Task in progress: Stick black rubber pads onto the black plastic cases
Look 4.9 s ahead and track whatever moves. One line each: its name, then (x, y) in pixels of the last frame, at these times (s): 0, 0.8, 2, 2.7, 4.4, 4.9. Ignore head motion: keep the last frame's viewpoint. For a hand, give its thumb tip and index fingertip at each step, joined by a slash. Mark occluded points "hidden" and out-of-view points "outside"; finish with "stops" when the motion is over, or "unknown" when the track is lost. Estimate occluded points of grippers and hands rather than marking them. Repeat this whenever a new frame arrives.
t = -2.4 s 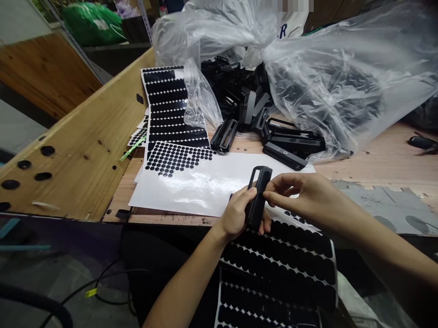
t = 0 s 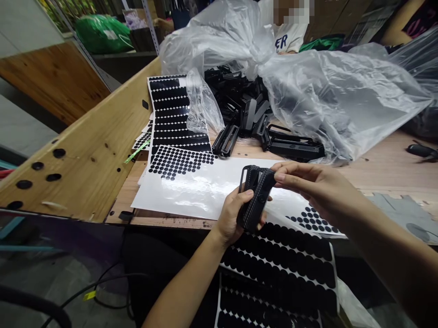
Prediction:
left hand: (253, 188)/(264, 193) (254, 188)/(263, 193) (257, 188)/(261, 194) (255, 186)/(260, 192) (292, 235)/(288, 211) (286, 224)/(290, 220)
right hand: (274, 179)/(273, 181) (270, 177)/(271, 181) (278, 197)/(278, 203) (263, 195)/(267, 199) unknown

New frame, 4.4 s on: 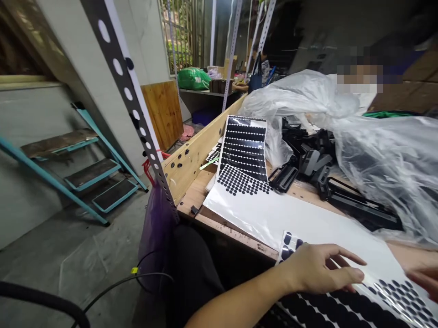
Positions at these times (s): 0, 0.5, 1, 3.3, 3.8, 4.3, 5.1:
white backing sheet with small black pads: (284, 219) (284, 219) (284, 219) (284, 219) (284, 219) (284, 219) (322, 208)
sheet of large black rubber pads: (244, 148) (244, 148) (244, 148) (244, 148) (244, 148) (244, 148) (257, 141)
left hand: (382, 293)/(368, 269) (366, 282)/(367, 282) (367, 302)/(359, 294) unknown

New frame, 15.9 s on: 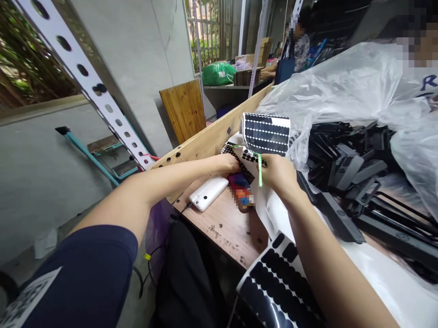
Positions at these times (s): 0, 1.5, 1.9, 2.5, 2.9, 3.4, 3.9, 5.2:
white backing sheet with small black pads: (276, 214) (276, 212) (275, 212) (266, 216) (270, 214) (289, 224) stops
sheet of large black rubber pads: (266, 135) (264, 136) (264, 136) (260, 142) (264, 138) (258, 141) stops
thin green strip: (261, 169) (264, 170) (262, 171) (241, 177) (258, 172) hidden hidden (223, 206)
smartphone: (242, 191) (235, 174) (235, 173) (220, 155) (218, 143) (251, 154) (296, 155) hidden
left hand: (236, 172)/(238, 175) (214, 173)/(219, 173) (232, 158)/(227, 159) (214, 146)/(213, 151) (199, 148)/(207, 146) (235, 161)/(234, 173) (238, 171)/(235, 179) unknown
right hand: (258, 164)/(255, 165) (262, 167)/(256, 165) (261, 166)/(256, 166) (246, 172)/(246, 170) (248, 169)/(249, 166) (260, 150)/(252, 151) (293, 147)/(290, 146) unknown

